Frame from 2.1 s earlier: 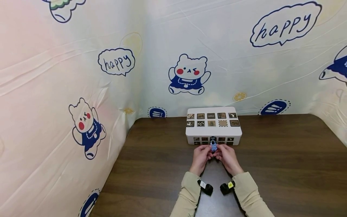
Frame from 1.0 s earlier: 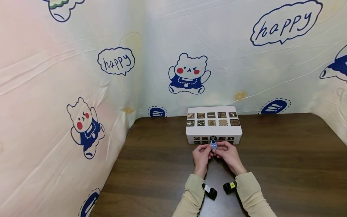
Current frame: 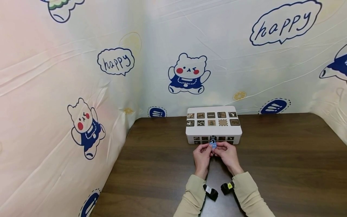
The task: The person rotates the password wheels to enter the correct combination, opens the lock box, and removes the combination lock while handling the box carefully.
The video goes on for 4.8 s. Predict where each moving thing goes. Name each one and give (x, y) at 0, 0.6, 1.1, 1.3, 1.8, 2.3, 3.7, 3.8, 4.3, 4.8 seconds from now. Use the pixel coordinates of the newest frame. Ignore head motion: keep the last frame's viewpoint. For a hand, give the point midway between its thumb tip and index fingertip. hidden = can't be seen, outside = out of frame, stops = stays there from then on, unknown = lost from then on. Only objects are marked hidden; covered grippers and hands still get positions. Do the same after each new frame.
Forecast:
small blue combination padlock: (213, 145) (212, 144) (212, 144) (211, 144) (213, 146) (220, 149) (250, 160) (251, 161) (253, 162) (255, 163)
left hand: (206, 145) (204, 143) (204, 141) (204, 141) (206, 143) (214, 149) (243, 159) (244, 160) (246, 160) (243, 157)
right hand: (209, 147) (209, 147) (208, 147) (208, 147) (210, 148) (217, 148) (248, 159) (249, 159) (250, 161) (261, 152)

